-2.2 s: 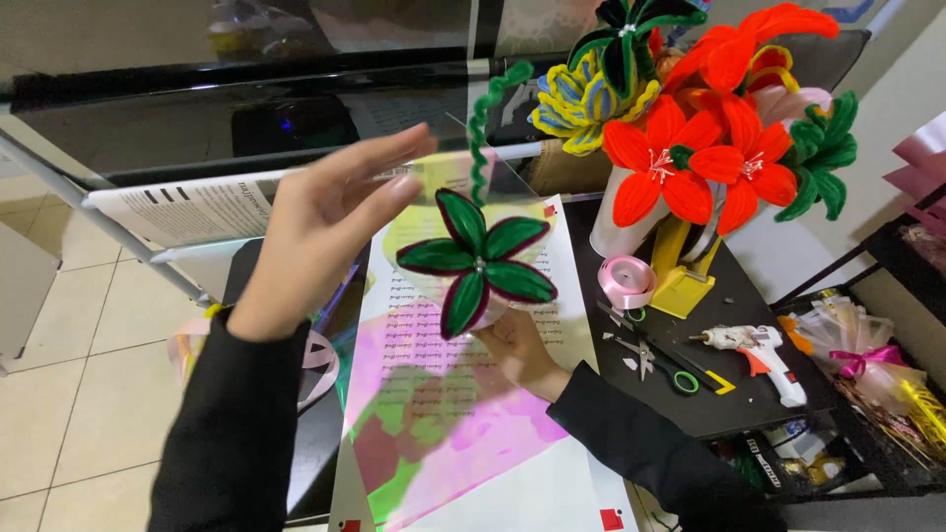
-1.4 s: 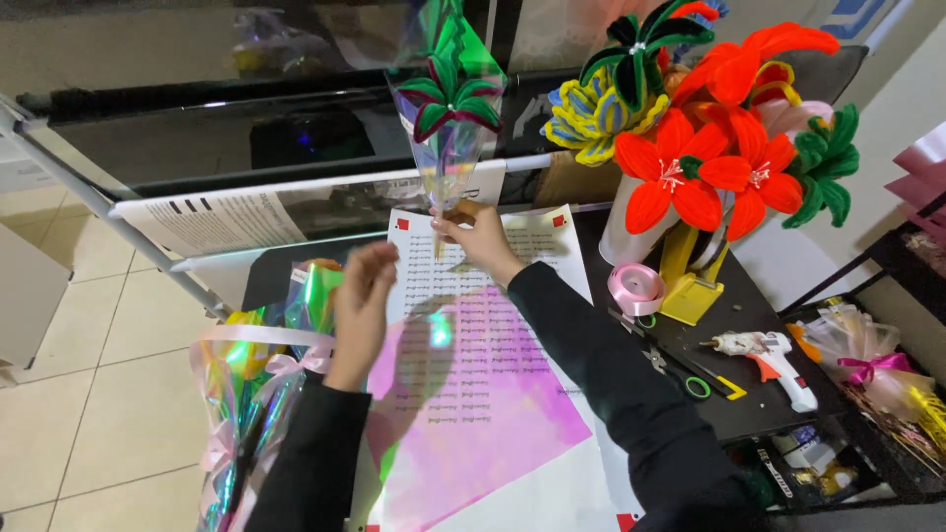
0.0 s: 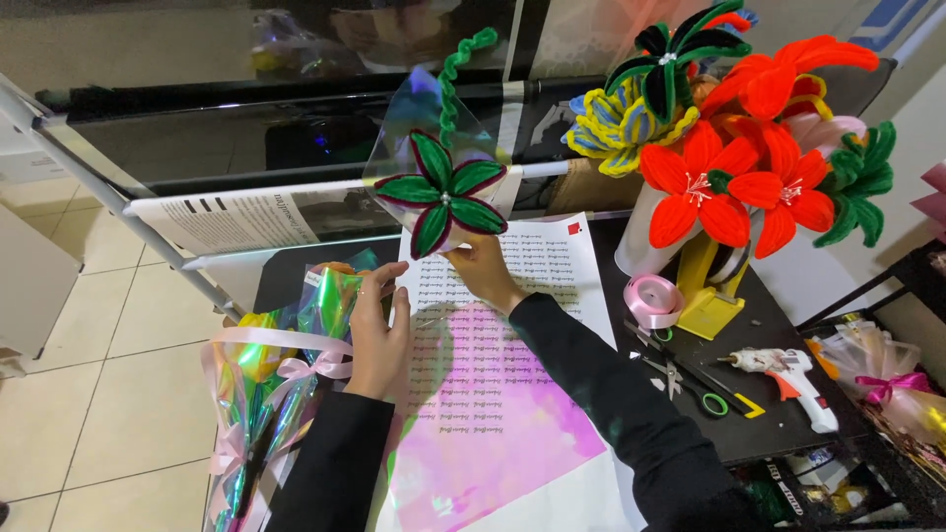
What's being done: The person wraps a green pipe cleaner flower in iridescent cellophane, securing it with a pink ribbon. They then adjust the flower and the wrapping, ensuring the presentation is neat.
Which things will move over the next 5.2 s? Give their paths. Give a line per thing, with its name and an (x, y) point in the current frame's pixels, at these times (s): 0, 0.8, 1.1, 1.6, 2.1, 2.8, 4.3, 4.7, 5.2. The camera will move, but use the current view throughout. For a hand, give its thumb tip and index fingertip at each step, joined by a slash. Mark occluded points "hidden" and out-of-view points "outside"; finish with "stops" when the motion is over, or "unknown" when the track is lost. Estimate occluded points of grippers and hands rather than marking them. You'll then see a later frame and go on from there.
green pipe cleaner flower in iridescent cellophane: (446, 204) (418, 190) (444, 202) (446, 183) (445, 198) (458, 281) (455, 244) (460, 239) (461, 252)
left hand: (399, 290)/(401, 266) (417, 287)/(420, 265) (413, 291)/(424, 269) (454, 312)/(457, 290) (450, 308)/(454, 294) (354, 250)/(374, 217) (389, 239)/(387, 254) (385, 241)/(410, 234) (404, 240)/(447, 207)
right hand: (435, 248)/(428, 233) (421, 286)/(424, 281) (423, 293)/(424, 285) (439, 282)/(434, 268) (442, 287)/(434, 278) (454, 279)/(454, 260) (457, 277)/(449, 250) (475, 275)/(462, 259) (464, 276)/(493, 289)

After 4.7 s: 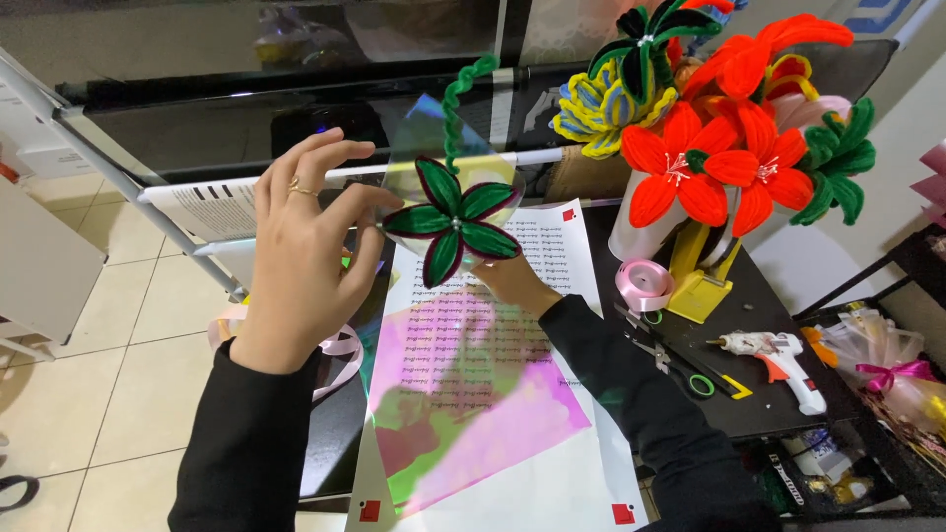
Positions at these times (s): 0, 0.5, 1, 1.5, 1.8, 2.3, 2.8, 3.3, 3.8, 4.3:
green pipe cleaner flower in iridescent cellophane: (457, 226) (456, 237) (475, 200) (465, 187) (454, 185) (423, 174) (327, 173) (408, 176) (449, 187) (459, 190)
left hand: (368, 218)/(392, 212) (387, 218)/(427, 186) (398, 257)/(393, 198) (471, 284)/(461, 244) (469, 276)/(465, 251) (424, 258)/(430, 245) (370, 255)/(385, 249) (392, 260)/(399, 245) (417, 271)/(427, 254) (420, 275)/(435, 260)
right hand: (471, 261)/(459, 245) (459, 261)/(488, 273) (460, 258)/(455, 246) (458, 264)/(453, 255) (450, 270)/(447, 265) (457, 271)/(452, 256) (466, 265)/(459, 263) (481, 229)/(477, 209) (485, 186)/(478, 160) (495, 193)/(506, 175)

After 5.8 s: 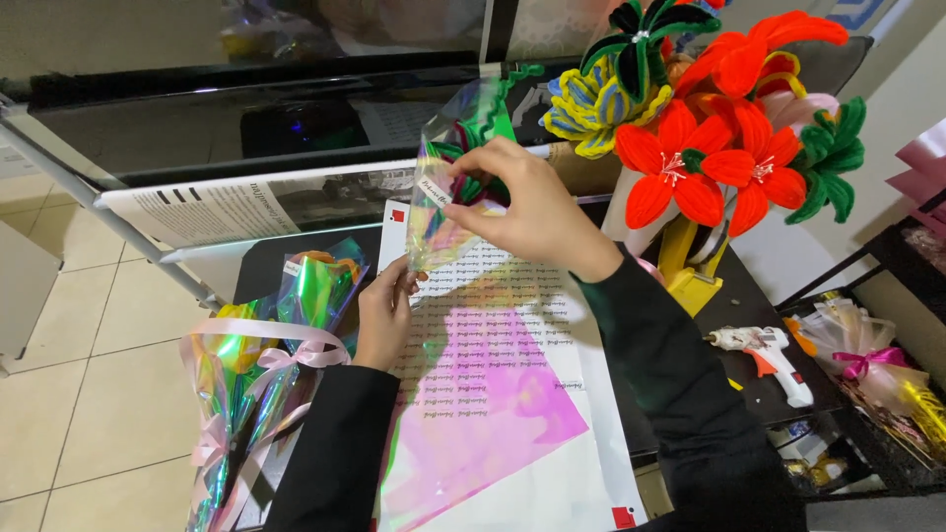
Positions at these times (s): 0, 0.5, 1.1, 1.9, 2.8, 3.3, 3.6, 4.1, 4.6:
green pipe cleaner flower in iridescent cellophane: (448, 197) (454, 204) (464, 208) (464, 208) (458, 204) (452, 199) (452, 201) (456, 204) (462, 202)
right hand: (446, 214)/(453, 176) (464, 217)/(459, 191) (492, 198)/(473, 204) (478, 221)/(476, 199) (496, 195)/(479, 190) (474, 190)/(472, 188) (476, 202)/(474, 189) (489, 193)/(485, 172) (502, 181)/(500, 167)

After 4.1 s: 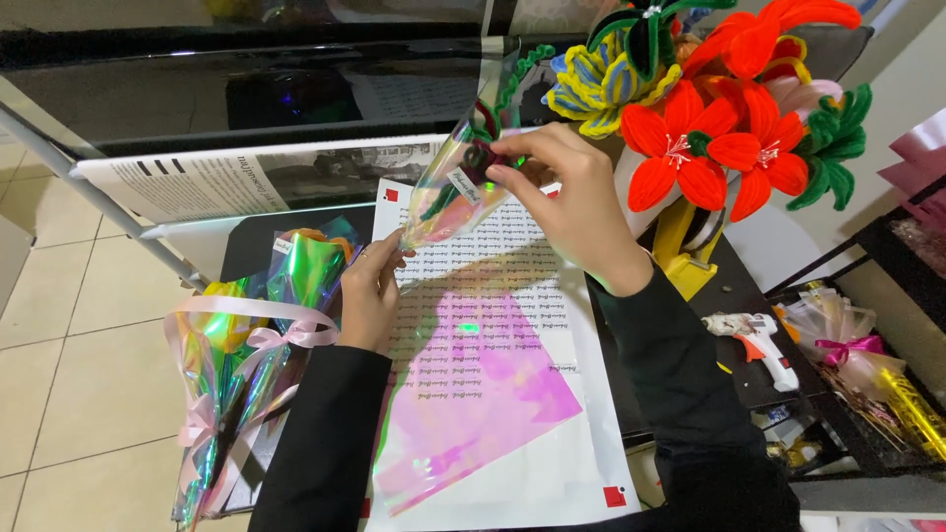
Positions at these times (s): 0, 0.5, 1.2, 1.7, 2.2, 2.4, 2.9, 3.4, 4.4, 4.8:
green pipe cleaner flower in iridescent cellophane: (458, 182) (464, 180) (409, 188) (417, 170) (456, 176) (473, 179) (473, 181) (474, 187) (463, 172) (482, 184)
left hand: (389, 257)/(406, 230) (388, 259)/(404, 230) (403, 252)/(408, 232) (414, 258)/(418, 240) (430, 265)/(436, 250) (433, 267)/(437, 247) (428, 266)/(431, 242) (422, 269)/(430, 243) (432, 265)/(437, 247) (438, 272)/(440, 248)
right hand: (495, 169)/(491, 147) (509, 157)/(507, 143) (549, 187)/(528, 209) (504, 173)/(490, 147) (520, 164)/(516, 155) (494, 196)/(498, 165) (533, 185)/(536, 169) (521, 198)/(535, 170) (497, 183)/(501, 173) (500, 191)/(510, 186)

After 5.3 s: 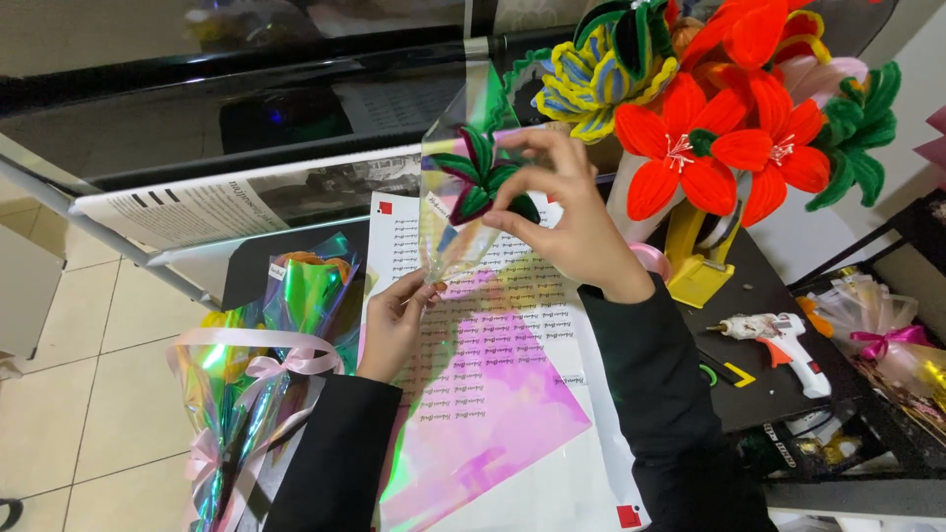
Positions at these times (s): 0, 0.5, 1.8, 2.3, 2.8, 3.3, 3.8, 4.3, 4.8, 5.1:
green pipe cleaner flower in iridescent cellophane: (470, 202) (477, 209) (427, 183) (465, 194) (438, 189) (462, 192) (409, 177) (426, 177) (401, 179) (390, 183)
left hand: (429, 286)/(430, 264) (413, 288)/(422, 260) (412, 276)/(411, 258) (420, 283)/(414, 256) (385, 274)/(374, 255) (374, 270)/(375, 256) (402, 271)/(403, 256) (418, 279)/(416, 263) (403, 273)/(409, 259) (398, 272)/(401, 257)
right hand: (478, 219)/(491, 207) (476, 226)/(487, 204) (509, 172)/(507, 157) (478, 214)/(489, 207) (560, 141)/(545, 147) (548, 145)/(547, 154) (631, 136)/(584, 150) (489, 205)/(486, 197) (484, 222)/(476, 215) (474, 235)/(462, 227)

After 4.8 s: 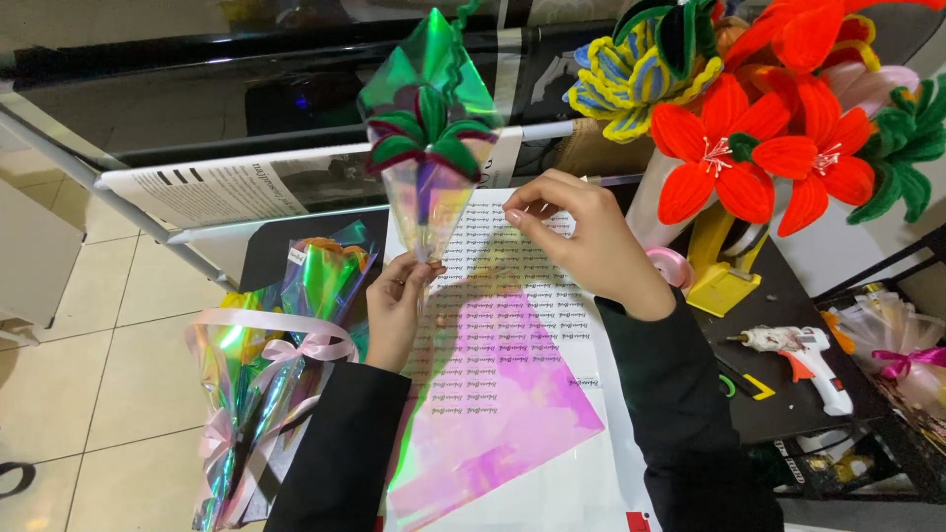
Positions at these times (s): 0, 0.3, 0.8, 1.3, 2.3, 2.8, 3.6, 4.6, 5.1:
green pipe cleaner flower in iridescent cellophane: (427, 170) (416, 174) (383, 178) (380, 177) (445, 289) (447, 310) stops
strip of pink satin ribbon: (265, 318) (265, 318) (265, 318) (265, 318) (265, 318) (265, 318) (296, 338) (248, 296) (260, 321)
left hand: (423, 266)/(429, 252) (417, 264)/(421, 250) (411, 261)/(405, 247) (407, 260)/(406, 251) (467, 353)/(463, 356) (379, 374)/(364, 369) (350, 394)/(357, 384) outside outside
right hand: (512, 218)/(505, 211) (499, 231)/(487, 223) (425, 298)/(417, 276) (421, 302)/(409, 288) (565, 408)/(543, 375) (678, 439)/(651, 409) (697, 403)/(676, 379) (499, 333)/(517, 356) (544, 321)/(555, 343)

